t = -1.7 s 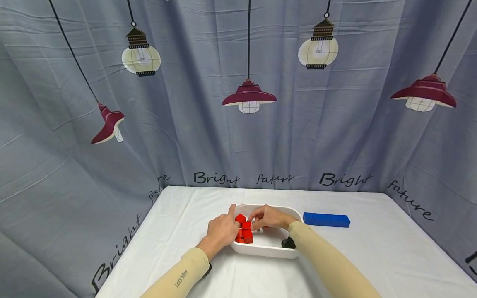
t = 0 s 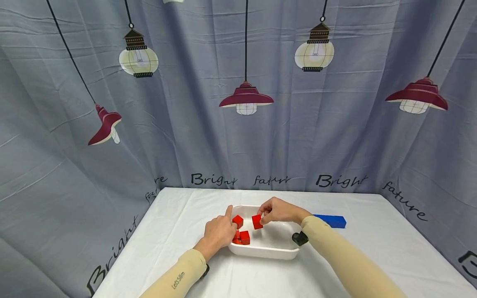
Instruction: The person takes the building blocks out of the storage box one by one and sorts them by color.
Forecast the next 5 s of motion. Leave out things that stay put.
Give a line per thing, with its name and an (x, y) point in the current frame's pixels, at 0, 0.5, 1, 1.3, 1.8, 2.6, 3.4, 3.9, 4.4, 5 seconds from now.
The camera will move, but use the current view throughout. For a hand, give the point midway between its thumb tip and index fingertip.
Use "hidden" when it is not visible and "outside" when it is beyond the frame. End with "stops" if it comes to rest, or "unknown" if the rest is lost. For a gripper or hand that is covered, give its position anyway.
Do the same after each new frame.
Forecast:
red cube block: (257, 222) (271, 219) (289, 222) (300, 223) (311, 227) (308, 240) stops
right hand: (266, 222) (281, 218) (298, 222) (310, 224) (321, 227) (316, 238) (317, 240) (316, 230) (301, 220) (275, 216)

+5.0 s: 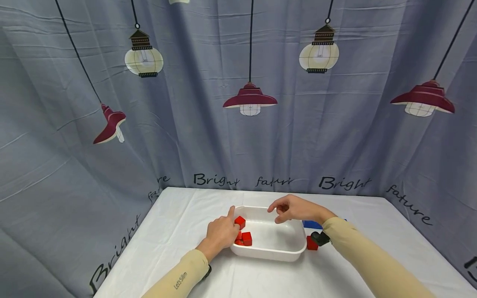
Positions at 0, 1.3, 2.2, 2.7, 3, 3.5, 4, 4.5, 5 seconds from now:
red cube block: (247, 238) (247, 238) (247, 238) (249, 237) (253, 231) (266, 225) (281, 224) (302, 223) (318, 228)
right hand: (278, 218) (255, 232) (256, 238) (258, 235) (262, 228) (273, 224) (289, 224) (310, 221) (327, 226)

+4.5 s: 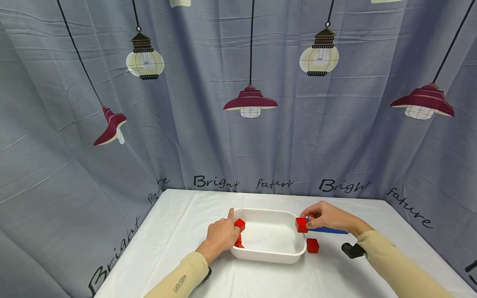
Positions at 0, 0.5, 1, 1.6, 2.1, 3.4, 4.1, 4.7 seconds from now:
red cube block: (302, 225) (318, 231) (326, 240) (324, 246) stops
right hand: (310, 224) (327, 228) (334, 237) (331, 245) (329, 244) (281, 217) (257, 215) (249, 224)

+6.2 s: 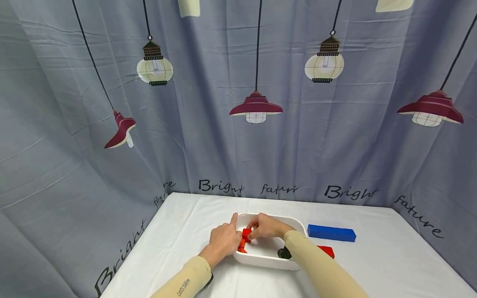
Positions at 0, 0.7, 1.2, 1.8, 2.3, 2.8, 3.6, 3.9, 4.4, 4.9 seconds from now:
red cube block: (247, 235) (258, 229) (273, 226) (296, 228) (313, 232) (328, 238) (341, 250) (340, 253) stops
right hand: (255, 237) (266, 230) (280, 227) (303, 228) (320, 231) (336, 238) (349, 249) (348, 253) (344, 252) (343, 253)

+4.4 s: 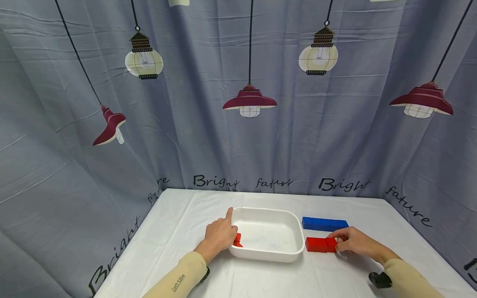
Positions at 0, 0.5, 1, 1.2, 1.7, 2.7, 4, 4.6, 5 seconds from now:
right hand: (338, 244) (337, 244) (336, 242) (332, 238) (313, 226) (271, 221) (248, 233) (246, 237) (246, 238)

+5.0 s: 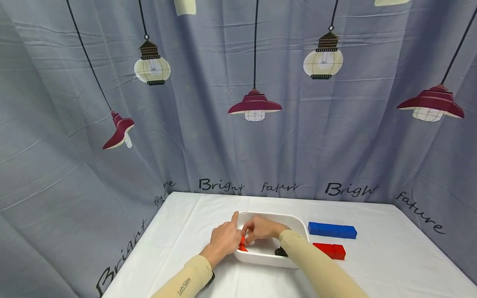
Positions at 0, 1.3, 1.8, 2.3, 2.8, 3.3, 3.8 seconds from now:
flat red block: (243, 241) (248, 235) (258, 231) (276, 228) (297, 226) (322, 230) (335, 234)
right hand: (250, 242) (258, 236) (270, 231) (287, 228) (307, 227) (331, 232) (346, 237)

